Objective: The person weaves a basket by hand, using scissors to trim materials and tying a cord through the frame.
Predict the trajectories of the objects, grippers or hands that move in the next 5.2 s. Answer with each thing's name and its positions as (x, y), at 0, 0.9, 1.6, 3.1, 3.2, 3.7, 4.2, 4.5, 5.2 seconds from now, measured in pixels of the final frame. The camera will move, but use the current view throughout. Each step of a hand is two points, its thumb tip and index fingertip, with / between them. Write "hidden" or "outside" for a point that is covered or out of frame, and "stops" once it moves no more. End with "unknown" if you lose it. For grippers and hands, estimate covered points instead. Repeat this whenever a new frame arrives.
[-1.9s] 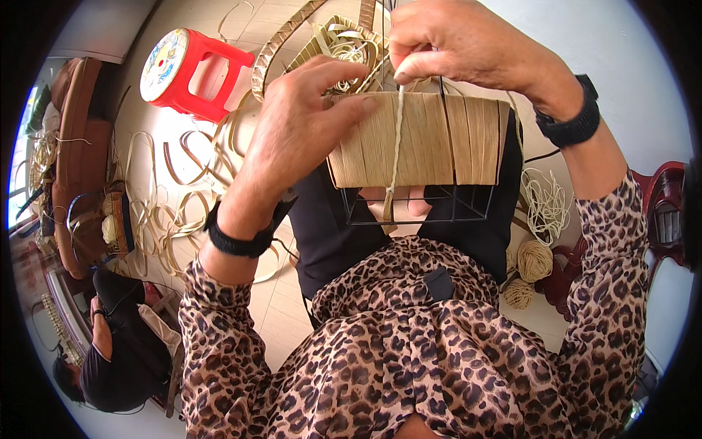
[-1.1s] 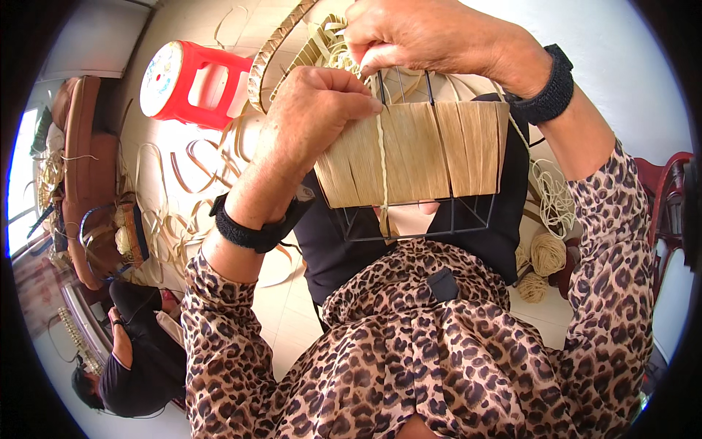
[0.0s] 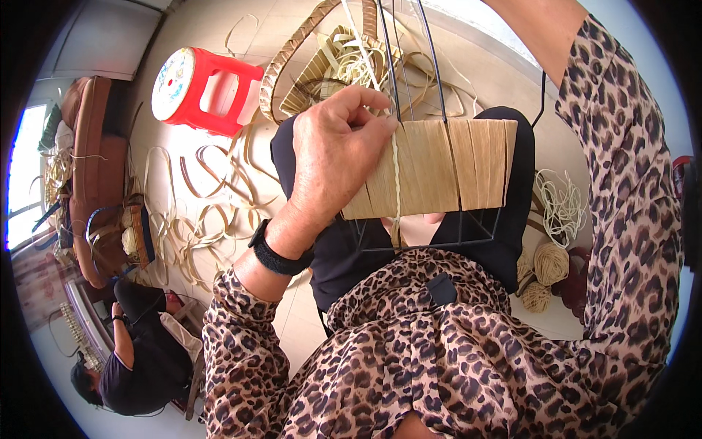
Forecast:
wire-frame basket wrapped in tan strips: (428, 169) (413, 162) (414, 147) (444, 199) (444, 198) (424, 193) stops
long cream twisted cord: (396, 159) (392, 156) (392, 144) (424, 196) (425, 200) (408, 200) (407, 194) (411, 195) (406, 191)
left hand: (394, 111)/(388, 101) (395, 102)/(389, 104) (398, 86)/(402, 96) (415, 157)/(420, 149) (421, 155)/(426, 148) (383, 156)/(407, 144) (399, 132)/(408, 134) (412, 130)/(415, 132) (401, 122)/(402, 132)
right hand: outside (476, 130)/(473, 131) (429, 192)/(411, 181) unknown

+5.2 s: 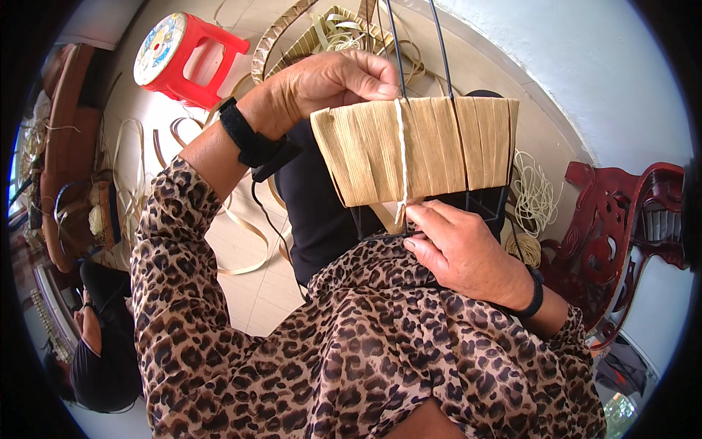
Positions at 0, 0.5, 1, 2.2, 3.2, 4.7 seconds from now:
wire-frame basket wrapped in tan strips: (419, 151) (414, 147) (411, 152) (407, 155) (404, 150) (428, 155)
long cream twisted cord: (403, 151) (392, 145) (391, 151) (421, 218) (411, 217) (413, 139)
left hand: (403, 79)/(402, 91) (382, 90)/(401, 97) (384, 135)/(396, 123) (368, 90)/(379, 95) (381, 102)/(382, 89) (399, 110)/(387, 100)
right hand: (416, 241)/(414, 204) (421, 239)/(414, 198) (433, 226)/(422, 196) (432, 234)/(437, 209) (425, 242)/(422, 217) (412, 95)/(417, 96)

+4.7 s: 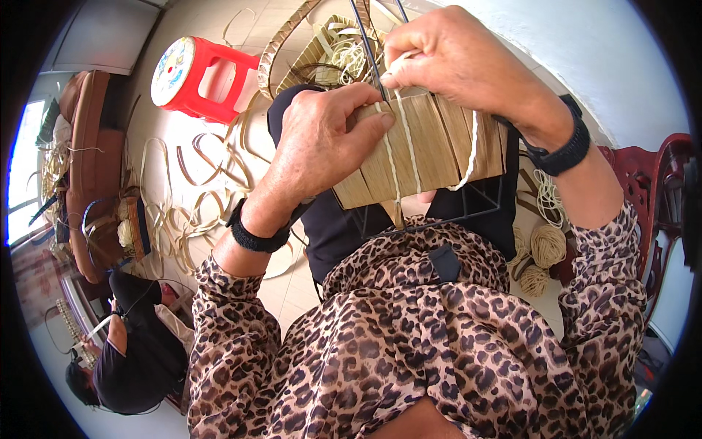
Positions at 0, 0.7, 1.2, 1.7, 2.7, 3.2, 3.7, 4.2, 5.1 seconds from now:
wire-frame basket wrapped in tan strips: (426, 151) (424, 144) (421, 144) (416, 145) (408, 141) (411, 143) (415, 159) (415, 159) (412, 153)
long cream twisted cord: (408, 137) (407, 138) (402, 142) (468, 114) (495, 121) (555, 181) (538, 161) (481, 187) (434, 213)
left hand: (393, 110)/(382, 101) (395, 95)/(376, 84) (397, 95)/(392, 81) (391, 96)/(386, 90) (393, 92)/(392, 89) (394, 95)/(393, 91) (402, 109)/(396, 108) (396, 112)/(393, 92) (395, 107)/(394, 101)
right hand: (399, 94)/(406, 95) (393, 83)/(392, 97) (393, 69)/(398, 69) outside unknown

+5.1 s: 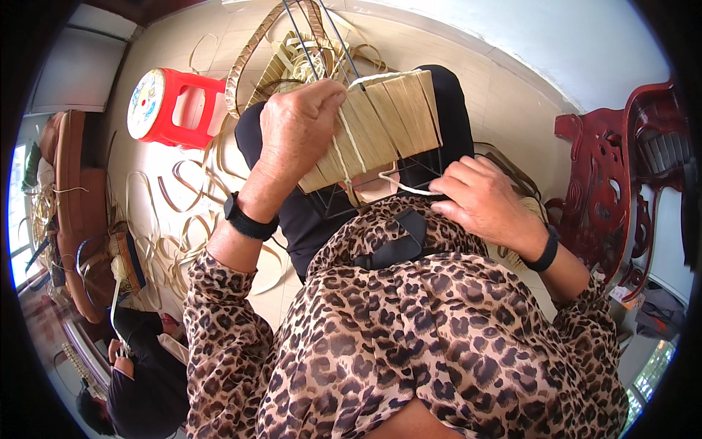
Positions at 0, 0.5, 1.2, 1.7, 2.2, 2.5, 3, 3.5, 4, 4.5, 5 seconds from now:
wire-frame basket wrapped in tan strips: (375, 130) (355, 94) (356, 88) (355, 92) (357, 93) (363, 91) (373, 88) (377, 79) (373, 88) (323, 206) (379, 224)
long cream twisted cord: (411, 189) (536, 97) (429, 147) (420, 130) (517, 161) (434, 137) (385, 124) (513, 168) (441, 155) (399, 205) (392, 290)
left hand: (347, 86)/(346, 80) (327, 30)/(320, 29) (334, 28)/(332, 26) (334, 32)/(332, 32) (336, 30)/(332, 31) (339, 20)/(333, 21) (355, 19)/(350, 18) (358, 13)/(352, 12) (342, 18)/(339, 15) (223, 136)/(223, 122) (299, 212)/(291, 188)

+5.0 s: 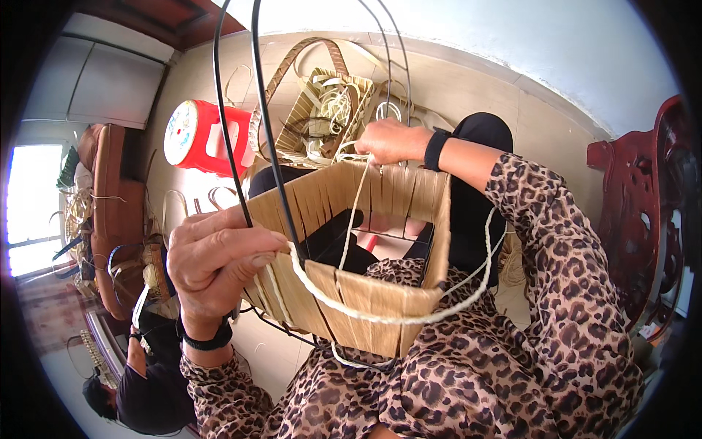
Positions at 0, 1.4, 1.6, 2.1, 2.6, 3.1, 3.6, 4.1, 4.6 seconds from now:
wire-frame basket wrapped in tan strips: (349, 258) (368, 213) (369, 206) (360, 196) (350, 191) (343, 185) (347, 178) (353, 180) (348, 185)
long cream twisted cord: (384, 319) (561, 101) (589, 150) (479, 121) (448, 167) (448, 195) (487, 135) (446, 149) (458, 109)
left hand: (284, 243)/(281, 225) (345, 170)/(345, 167) (336, 162)/(338, 157) (330, 149)/(332, 147) (321, 143)/(325, 142) (316, 138)/(318, 138) (320, 125)/(323, 122) (324, 127)/(326, 125) (316, 137)/(320, 133)

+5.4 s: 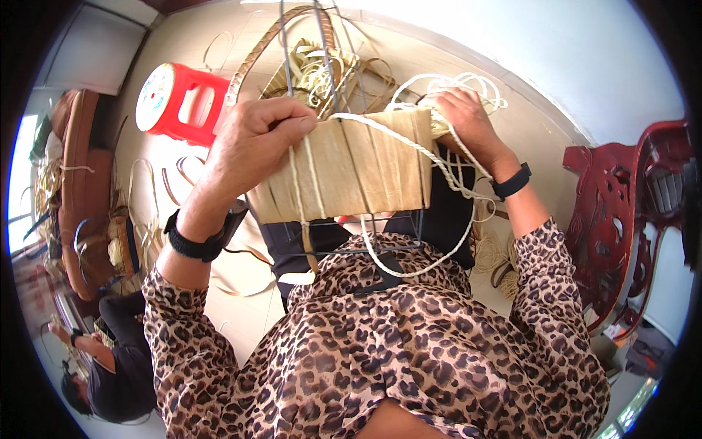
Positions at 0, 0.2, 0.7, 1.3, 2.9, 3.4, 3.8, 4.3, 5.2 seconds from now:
wire-frame basket wrapped in tan strips: (346, 167) (349, 167) (353, 154) (350, 162) (339, 151) (336, 152) (332, 151) (333, 154) (329, 158)
long cream twisted cord: (450, 110) (458, 85) (529, 110) (507, 25) (611, 155) (549, 97) (438, 107) (598, 65) (446, 114)
left hand: (314, 110)/(315, 113) (322, 110)/(323, 112) (323, 104)/(326, 102) (331, 103)/(329, 109) (311, 97)/(316, 97) (310, 102)/(318, 102) (303, 102)/(310, 100) (306, 107)/(311, 103) (295, 113)/(302, 108)
right hand: (437, 116)/(436, 88) (472, 64)/(471, 49) (548, 95)/(535, 65) (525, 9)/(506, 8) unknown

